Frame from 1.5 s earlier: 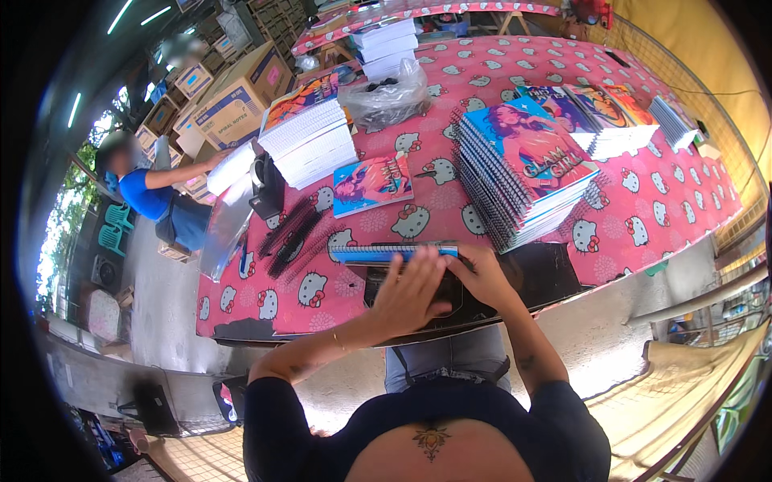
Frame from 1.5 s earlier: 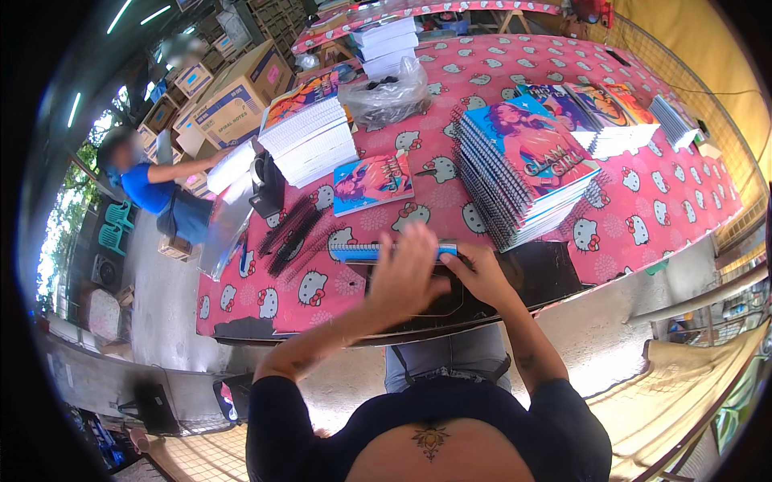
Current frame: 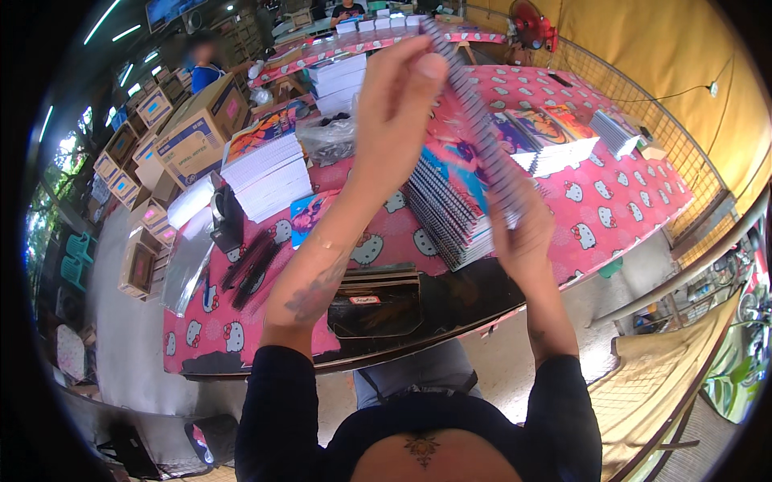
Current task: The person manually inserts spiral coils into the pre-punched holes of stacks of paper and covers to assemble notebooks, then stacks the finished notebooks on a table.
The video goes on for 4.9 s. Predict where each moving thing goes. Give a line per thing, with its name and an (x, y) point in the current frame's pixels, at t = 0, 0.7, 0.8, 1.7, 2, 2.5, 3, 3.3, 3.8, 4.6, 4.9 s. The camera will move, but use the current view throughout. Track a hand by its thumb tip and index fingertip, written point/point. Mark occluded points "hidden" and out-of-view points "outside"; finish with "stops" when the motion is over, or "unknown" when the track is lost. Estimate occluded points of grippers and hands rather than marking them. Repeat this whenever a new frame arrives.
pink and blue Glam Girl notebook: (464, 139) (469, 161) stops
pink and blue Glam Girl notebook: (316, 217) (327, 214) (323, 216) (385, 254) (366, 278) stops
black spiral coil: (473, 111) (489, 147) (488, 145) hidden hidden hidden hidden hidden hidden hidden hidden
black spiral coil: hidden hidden hidden hidden hidden (262, 275) (268, 261) (295, 294) (300, 291) (301, 290) (307, 285)
left hand: (437, 77)/(416, 50) (342, 216)/(342, 199) (324, 244)/(326, 229) (369, 247)/(377, 226) (349, 278)/(350, 256) (286, 269)/(279, 263) (282, 254)/(280, 246) (313, 291)/(310, 280) (315, 290)/(307, 281) (346, 305)/(322, 278) (333, 291)/(321, 268)
right hand: (479, 203)/(489, 166) (465, 206)/(461, 183) (469, 205)/(465, 182) (422, 278)/(426, 260) (402, 294)/(404, 261) (413, 275)/(421, 243) (332, 280)/(330, 272) (332, 279)/(331, 274) (333, 281)/(331, 277) (351, 277)/(351, 275) (353, 276)/(353, 276)

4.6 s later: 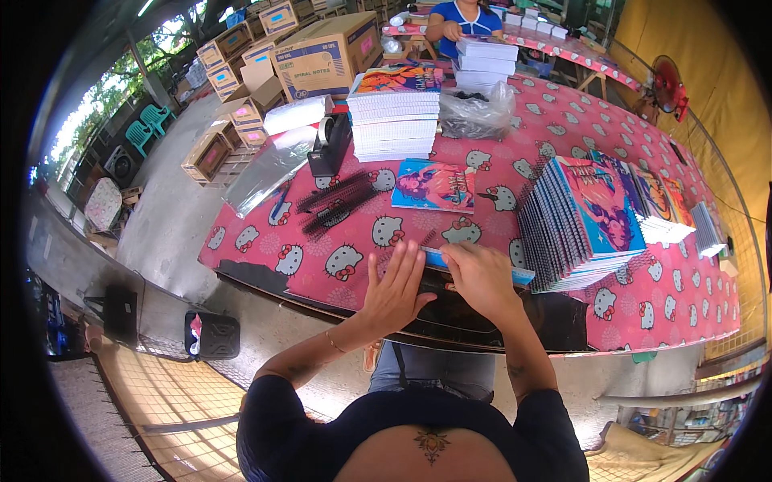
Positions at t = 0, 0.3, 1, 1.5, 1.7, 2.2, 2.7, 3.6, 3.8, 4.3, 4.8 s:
pink and blue Glam Girl notebook: (474, 266) (475, 266) (471, 266) (475, 265) (477, 263) (463, 264) (451, 262) (448, 256) (448, 259) (459, 253) (605, 207)
black spiral coil: (392, 247) (400, 245) (415, 244) (432, 244) (436, 246) (443, 249) (447, 250) (450, 245) (451, 250) (474, 248) (581, 204)
left hand: (429, 281)/(421, 245) (423, 262)/(420, 235) (441, 287)/(436, 240) (447, 294)/(450, 243) (452, 283)/(455, 231) (460, 295)/(467, 245) (469, 278)/(468, 224) (484, 303)/(488, 259) (483, 270)/(483, 258) (460, 256)/(474, 246) (569, 222)/(592, 223)
right hand: (449, 258)/(450, 255) (451, 258)/(452, 257) (474, 272)/(468, 256) (469, 269)/(465, 246) (474, 272)/(477, 236) (479, 277)/(499, 244) (480, 279)/(475, 265) (475, 279)/(475, 268) (494, 276)/(493, 265) (507, 268)/(515, 259) (631, 249)/(640, 236)

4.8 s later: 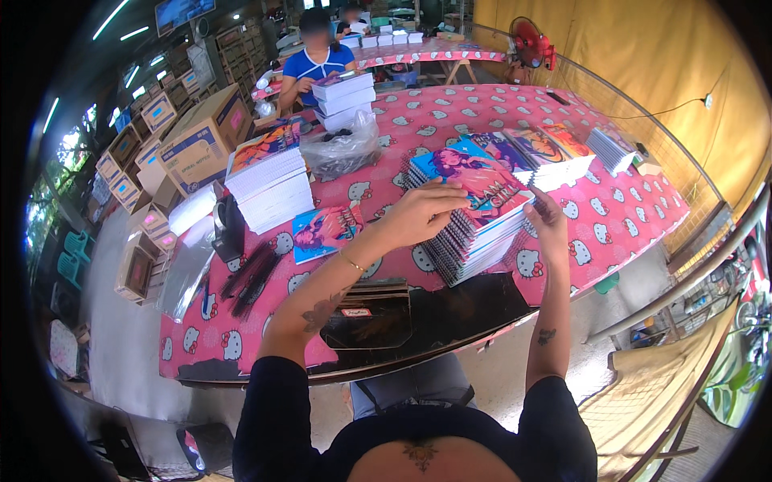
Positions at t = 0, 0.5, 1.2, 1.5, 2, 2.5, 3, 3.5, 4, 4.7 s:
pink and blue Glam Girl notebook: (328, 230) (323, 232) (370, 267) (366, 271) (372, 287) stops
black spiral coil: hidden hidden hidden hidden hidden (300, 291) (307, 300) (308, 298) (323, 296) (328, 293)
left hand: (449, 211)/(470, 202) (333, 252)/(332, 245) (381, 260)/(384, 245) (371, 273)/(375, 259) (316, 287)/(310, 269) (305, 293)/(303, 282) (313, 305)/(308, 299) (333, 301)/(315, 276) (364, 326)/(334, 294) (357, 301)/(328, 259)
right hand: (526, 206)/(532, 190) (535, 245)/(533, 232) (400, 292)/(400, 278) (395, 300)/(398, 279) (401, 294)/(408, 266) (334, 301)/(330, 287) (332, 295)/(331, 289) (341, 292)/(340, 285) (364, 289)/(358, 280) (367, 296)/(362, 284)

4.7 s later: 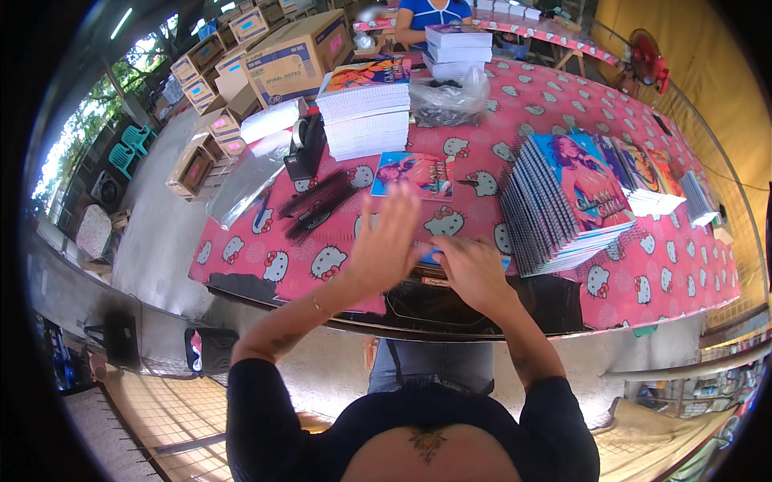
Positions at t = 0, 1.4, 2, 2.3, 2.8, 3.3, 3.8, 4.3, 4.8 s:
pink and blue Glam Girl notebook: (449, 257) (421, 254) (415, 248) (414, 248) (413, 247) (421, 240) (575, 175) (651, 136) (590, 184)
black spiral coil: (398, 246) (403, 243) (410, 238) (407, 237) (406, 237) (426, 228) (547, 174) (698, 112) (617, 180)
left hand: (425, 262)/(409, 211) (457, 290)/(457, 242) (461, 298)/(457, 248) (464, 295)/(462, 247) (456, 255)/(456, 244) (436, 233)/(444, 217) (557, 205)/(577, 201) (645, 81)/(639, 48) (500, 125)/(495, 114)
right hand: (438, 261)/(437, 247) (461, 268)/(456, 258) (453, 264)/(451, 254) (453, 265)/(452, 254) (478, 256)/(474, 249) (501, 253)/(508, 236) (614, 225)/(627, 208) (639, 191)/(661, 166) (558, 222)/(577, 194)

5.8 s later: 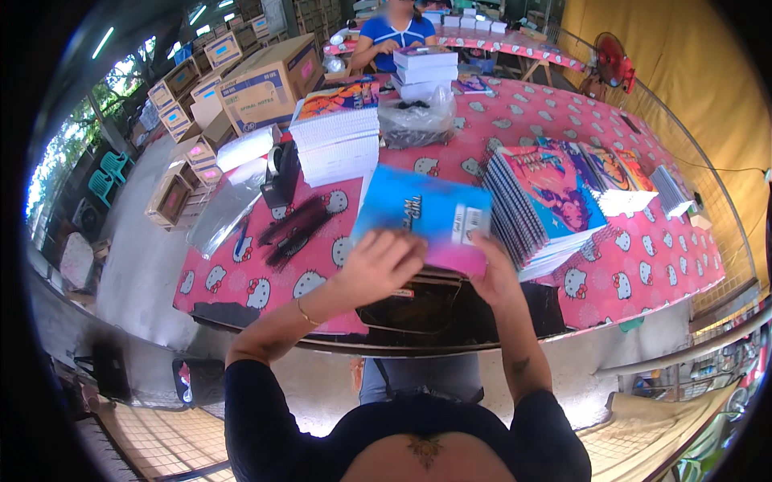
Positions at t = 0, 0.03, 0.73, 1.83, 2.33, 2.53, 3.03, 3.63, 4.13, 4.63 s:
pink and blue Glam Girl notebook: (425, 219) (429, 224) (422, 262) (396, 274) (393, 271) (393, 270) (389, 273) (384, 274) (399, 270) (409, 273)
black spiral coil: hidden hidden hidden (301, 220) (333, 269) (335, 268) (337, 267) (333, 264) (342, 263) (343, 261)
left hand: (404, 257)/(417, 239) (405, 257)/(415, 236) (401, 270)/(408, 237) (312, 223)/(305, 215) (349, 271)/(348, 255) (349, 270)/(347, 261) (345, 259)/(343, 271) (354, 261)/(347, 258) (394, 295)/(363, 255) (383, 274)/(356, 235)
right hand: (470, 237)/(456, 229) (469, 239)/(458, 230) (452, 287)/(450, 273) (375, 266)/(371, 248) (372, 259)/(371, 255) (372, 258)/(371, 254) (371, 261)/(369, 255) (375, 262)/(374, 255) (390, 263)/(388, 258) (388, 266)/(388, 261)

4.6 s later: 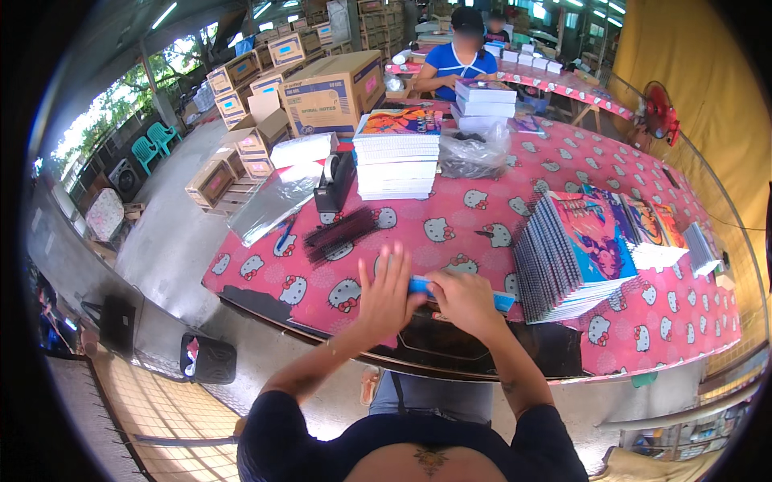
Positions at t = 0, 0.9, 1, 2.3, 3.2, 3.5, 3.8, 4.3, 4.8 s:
pink and blue Glam Girl notebook: (458, 294) (457, 297) (460, 296) (448, 300) (436, 292) stops
black spiral coil: (386, 276) (389, 280) (396, 281) (408, 283) (433, 282) (428, 278) (432, 282) stops
left hand: (422, 295)/(403, 253) (432, 313)/(416, 268) (434, 324)/(419, 280) (452, 325)/(447, 278) (472, 308)/(461, 258) (479, 322)/(474, 273) (477, 302)/(477, 291) (455, 290)/(455, 278) (293, 240)/(282, 231)
right hand: (430, 288)/(430, 283) (432, 290)/(430, 282) (436, 289)/(433, 280) (479, 306)/(485, 294) (471, 311)/(471, 301) (473, 313)/(472, 301) (494, 305)/(490, 296) (495, 305)/(496, 301) (480, 313)/(488, 295)

